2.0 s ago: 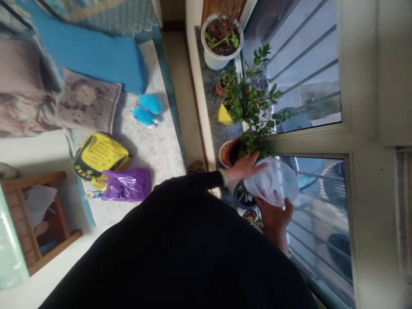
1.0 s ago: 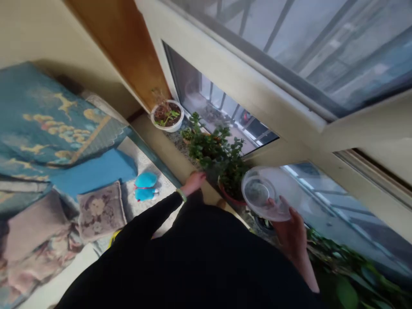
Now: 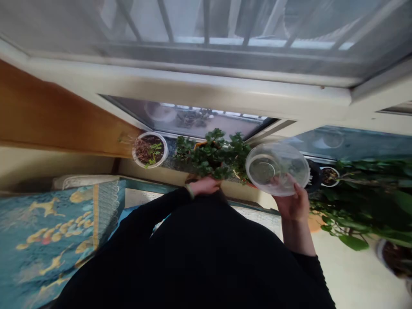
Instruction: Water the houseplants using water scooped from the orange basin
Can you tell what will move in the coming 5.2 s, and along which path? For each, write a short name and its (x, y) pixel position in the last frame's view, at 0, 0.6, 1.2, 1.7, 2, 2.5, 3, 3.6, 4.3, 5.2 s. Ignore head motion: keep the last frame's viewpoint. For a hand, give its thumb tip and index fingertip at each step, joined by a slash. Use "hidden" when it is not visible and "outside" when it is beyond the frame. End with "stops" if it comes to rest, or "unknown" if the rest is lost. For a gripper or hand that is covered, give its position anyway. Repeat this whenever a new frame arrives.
clear plastic bowl: (277, 169) (245, 181) (212, 195) (208, 188) (214, 183) (217, 178) (217, 175) (218, 173) (217, 179) (215, 178)
left hand: (217, 189)/(224, 183) (201, 178)/(212, 172) (198, 167)/(208, 157) stops
right hand: (295, 182)/(286, 176) (251, 199)/(249, 191) (215, 213)/(220, 205) (206, 203)/(214, 203) (212, 194)/(224, 200) (215, 184)/(231, 194) (214, 179)/(233, 190) (213, 176)/(234, 186) (218, 185)/(230, 194) (211, 184)/(230, 193)

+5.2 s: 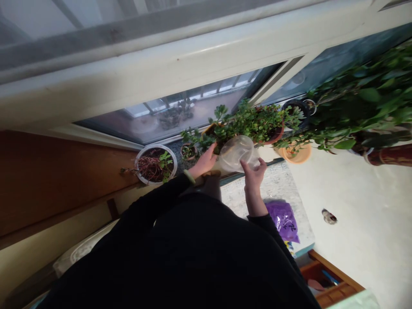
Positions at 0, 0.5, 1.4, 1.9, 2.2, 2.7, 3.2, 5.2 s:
clear plastic bowl: (238, 154) (239, 154) (261, 167) (261, 165) (249, 158) (249, 150) (248, 149) (168, 136)
left hand: (215, 156)/(217, 141) (215, 156)/(217, 141) (229, 163)/(237, 163) (231, 149)/(241, 142) (226, 145)/(235, 138) (226, 144)/(235, 138) (225, 144)/(234, 138) (148, 140)/(146, 135)
right hand: (241, 159)/(258, 158) (243, 159)/(258, 159) (274, 179)/(271, 178) (273, 177)/(270, 178) (259, 165)/(263, 167) (249, 154)/(264, 153) (247, 153)/(264, 151) (193, 145)/(196, 124)

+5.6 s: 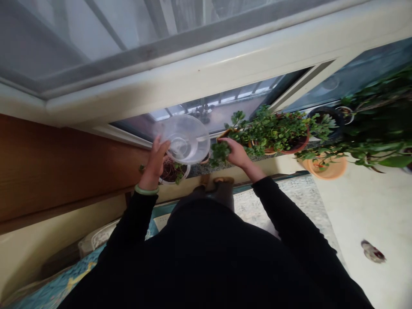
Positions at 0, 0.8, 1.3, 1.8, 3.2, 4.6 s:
clear plastic bowl: (185, 139) (206, 137) (207, 137) (207, 136) (207, 134) hidden
left hand: (169, 140)/(165, 134) (203, 136)/(187, 126) (208, 138)/(192, 124) (210, 139)/(194, 121) (214, 134)/(198, 122) unknown
right hand: (222, 153)/(216, 145) (227, 165)/(227, 161) (227, 166)/(228, 162) (227, 167)/(228, 162) (221, 164)/(224, 146) (220, 168)/(220, 153)

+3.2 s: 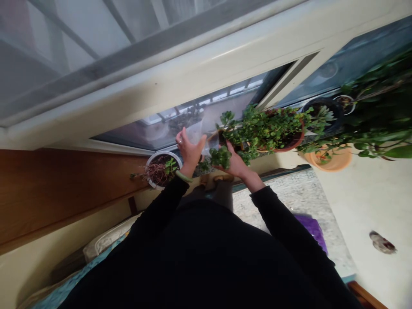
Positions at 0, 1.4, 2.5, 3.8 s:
right hand: (212, 167)/(215, 148) (212, 171)/(211, 156) (214, 171)/(209, 156) (217, 173)/(213, 159)

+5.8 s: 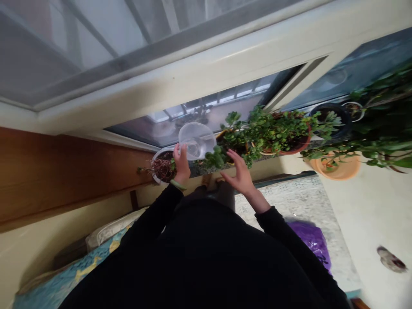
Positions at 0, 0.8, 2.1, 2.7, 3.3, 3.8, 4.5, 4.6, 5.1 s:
clear plastic bowl: (196, 142) (194, 171) (208, 176) (211, 174) (209, 173) stops
left hand: (183, 142)/(180, 142) (171, 173)/(179, 168) (197, 175)/(205, 176) (198, 172)/(207, 175) (193, 169)/(206, 175) stops
right hand: (221, 172)/(224, 153) (207, 173)/(204, 163) (216, 174)/(217, 177) (216, 167)/(218, 169) (213, 165)/(214, 169) stops

